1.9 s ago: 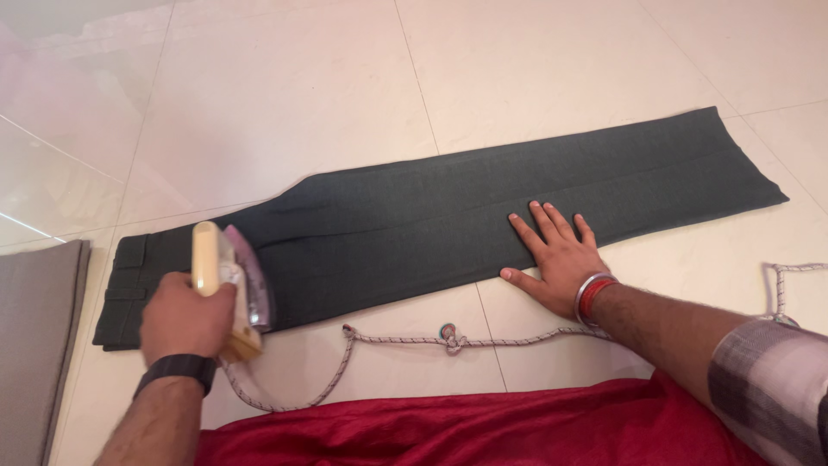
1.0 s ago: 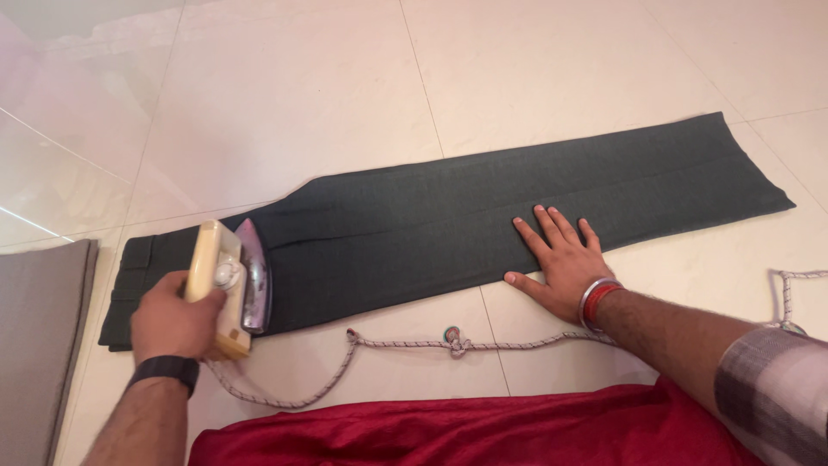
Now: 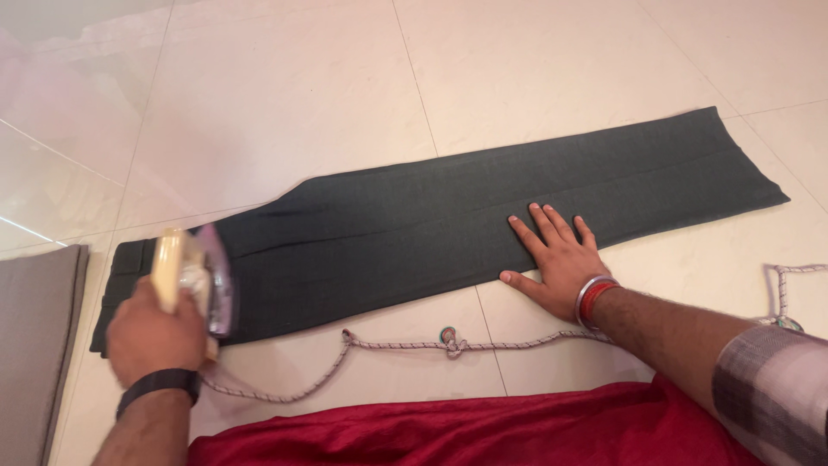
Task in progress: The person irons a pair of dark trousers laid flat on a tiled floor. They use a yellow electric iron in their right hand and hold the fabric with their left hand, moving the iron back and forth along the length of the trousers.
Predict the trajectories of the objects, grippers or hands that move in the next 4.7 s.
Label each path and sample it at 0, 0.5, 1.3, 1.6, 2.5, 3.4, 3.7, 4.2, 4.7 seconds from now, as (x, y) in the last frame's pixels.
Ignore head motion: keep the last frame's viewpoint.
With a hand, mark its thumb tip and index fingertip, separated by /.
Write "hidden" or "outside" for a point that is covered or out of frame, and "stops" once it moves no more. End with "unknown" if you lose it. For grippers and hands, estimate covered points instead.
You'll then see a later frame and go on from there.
yellow electric iron: (194, 285) (156, 303) (133, 298) (120, 313) (82, 316) (91, 308) (44, 317) (370, 260) (406, 263)
left hand: (184, 294)/(154, 291) (146, 301)/(110, 296) (124, 299)/(94, 289) (108, 309)/(93, 305) (70, 326)/(62, 325) (79, 318)/(64, 328) (29, 304)/(30, 304) (364, 255)/(359, 234) (360, 291)/(335, 247)
right hand: (504, 275)/(514, 221) (505, 276)/(515, 220) (503, 277)/(513, 222) (504, 277)/(514, 222) (506, 279)/(515, 224) (507, 276)/(516, 221) (504, 276)/(513, 221) (413, 304)/(415, 250) (422, 298)/(402, 243)

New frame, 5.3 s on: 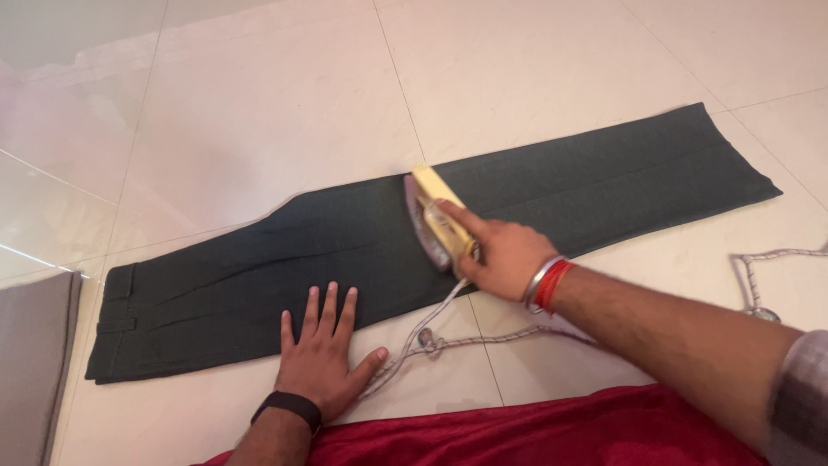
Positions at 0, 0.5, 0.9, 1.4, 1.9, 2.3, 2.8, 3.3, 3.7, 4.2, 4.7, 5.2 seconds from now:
yellow electric iron: (437, 220) (612, 155) (687, 134) (699, 204) (783, 143) (688, 146) (741, 128) (681, 185) (740, 183) (652, 151) (710, 113) (537, 211)
right hand: (460, 261)/(444, 200) (638, 190)/(640, 131) (716, 161)/(717, 107) (746, 245)/(739, 187) (824, 180)/outside (730, 175)/(732, 124) (775, 148)/(794, 102) (736, 219)/(736, 169) (795, 224)/(807, 178) (706, 181)/(701, 130) (740, 138)/(757, 99) (589, 224)/(578, 184)

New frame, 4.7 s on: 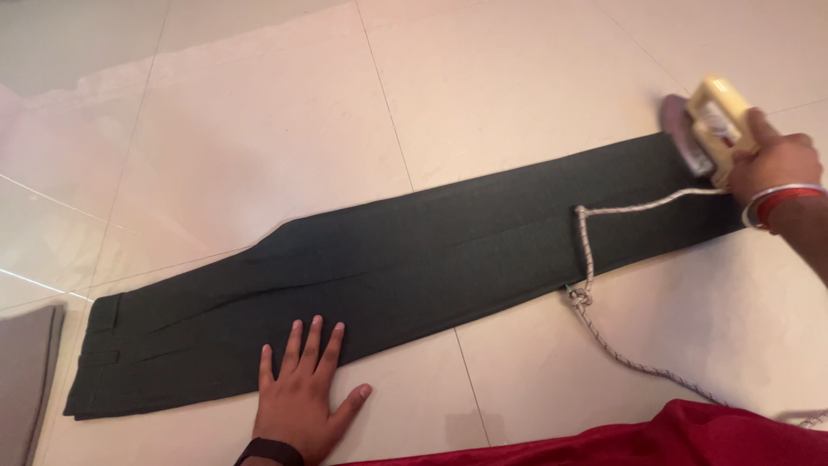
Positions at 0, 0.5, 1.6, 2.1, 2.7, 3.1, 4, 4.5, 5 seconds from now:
yellow electric iron: (706, 129) (527, 236) (492, 252) (492, 252) (448, 311) (436, 344) (436, 344) (427, 325) (413, 313)
left hand: (366, 386)/(341, 321) (368, 392)/(343, 329) outside (363, 414)/(329, 343) (382, 426)/(350, 354) (378, 423)/(346, 352) (376, 428)/(344, 361) (375, 420)/(346, 351) (391, 341)/(347, 304)
right hand: (739, 155)/(755, 114) (581, 248)/(568, 208) outside (541, 247)/(556, 196) (500, 329)/(483, 279) (508, 352)/(493, 288) (703, 303)/(694, 236) (439, 329)/(461, 308) (433, 332)/(418, 271)

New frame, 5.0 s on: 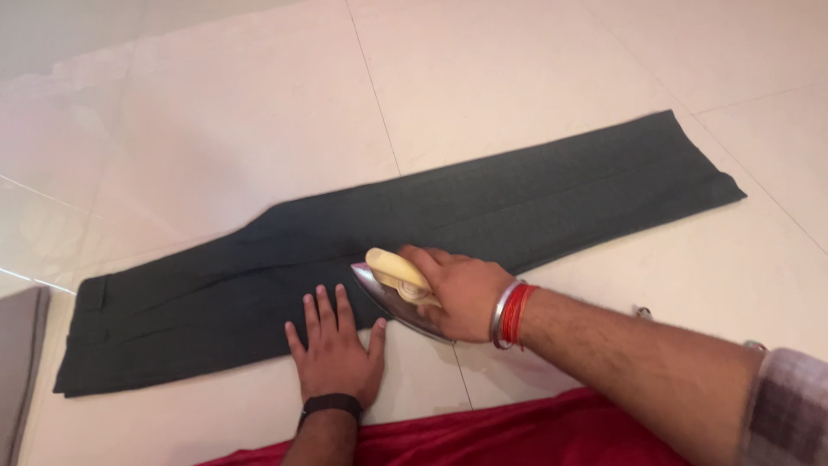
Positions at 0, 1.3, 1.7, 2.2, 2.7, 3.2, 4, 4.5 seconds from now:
yellow electric iron: (401, 291) (420, 274) (423, 272) (385, 267) (417, 238) (418, 248) (410, 264) (410, 265)
right hand: (420, 306)/(406, 249) (442, 309)/(409, 223) (442, 306)/(415, 221) (411, 294)/(385, 229) (439, 267)/(428, 205) (450, 279)/(426, 216) (433, 311)/(412, 261) (425, 314)/(407, 265)

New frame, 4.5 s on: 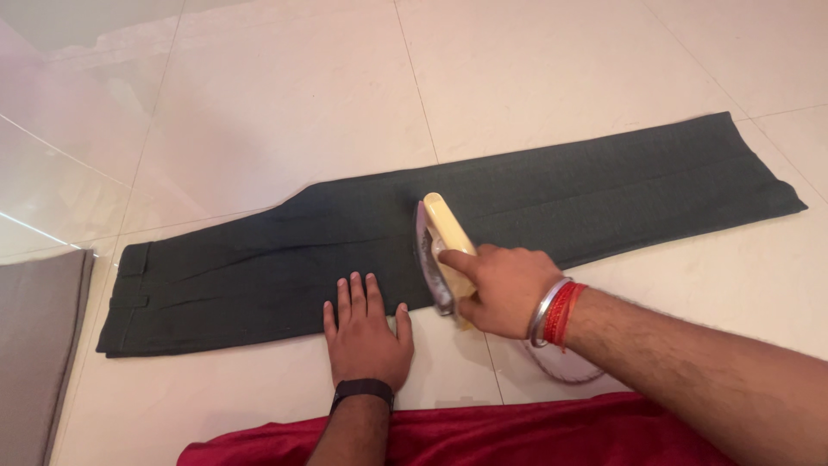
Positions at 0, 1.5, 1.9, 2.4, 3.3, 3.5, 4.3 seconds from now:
yellow electric iron: (445, 254) (490, 203) (494, 208) (435, 247) (448, 239) (452, 238) (501, 193)
right hand: (461, 304)/(444, 253) (505, 249)/(505, 177) (513, 245)/(511, 175) (468, 280)/(453, 212) (481, 279)/(465, 208) (486, 277)/(467, 204) (524, 235)/(523, 163)

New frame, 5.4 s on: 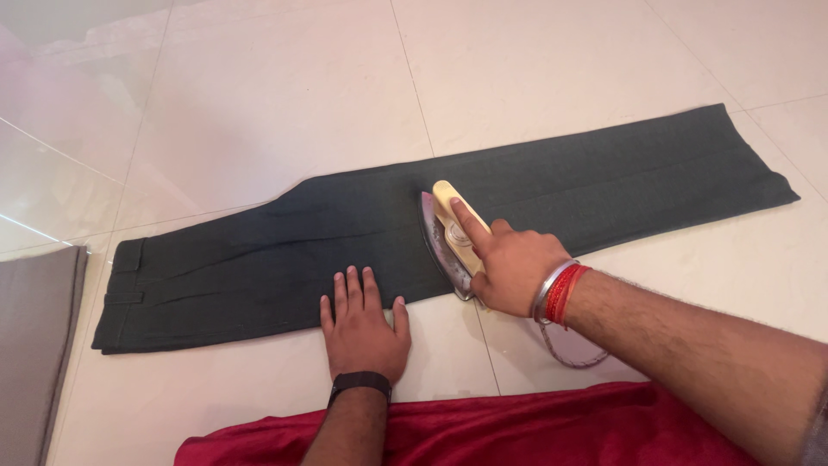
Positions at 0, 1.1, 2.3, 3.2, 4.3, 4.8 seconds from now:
yellow electric iron: (454, 239) (458, 238) (484, 221) (496, 207) (526, 175) (537, 183)
right hand: (476, 285)/(460, 197) (479, 284)/(463, 198) (505, 265)/(493, 181) (516, 252)/(509, 168) (548, 207)/(554, 138) (566, 205)/(589, 176)

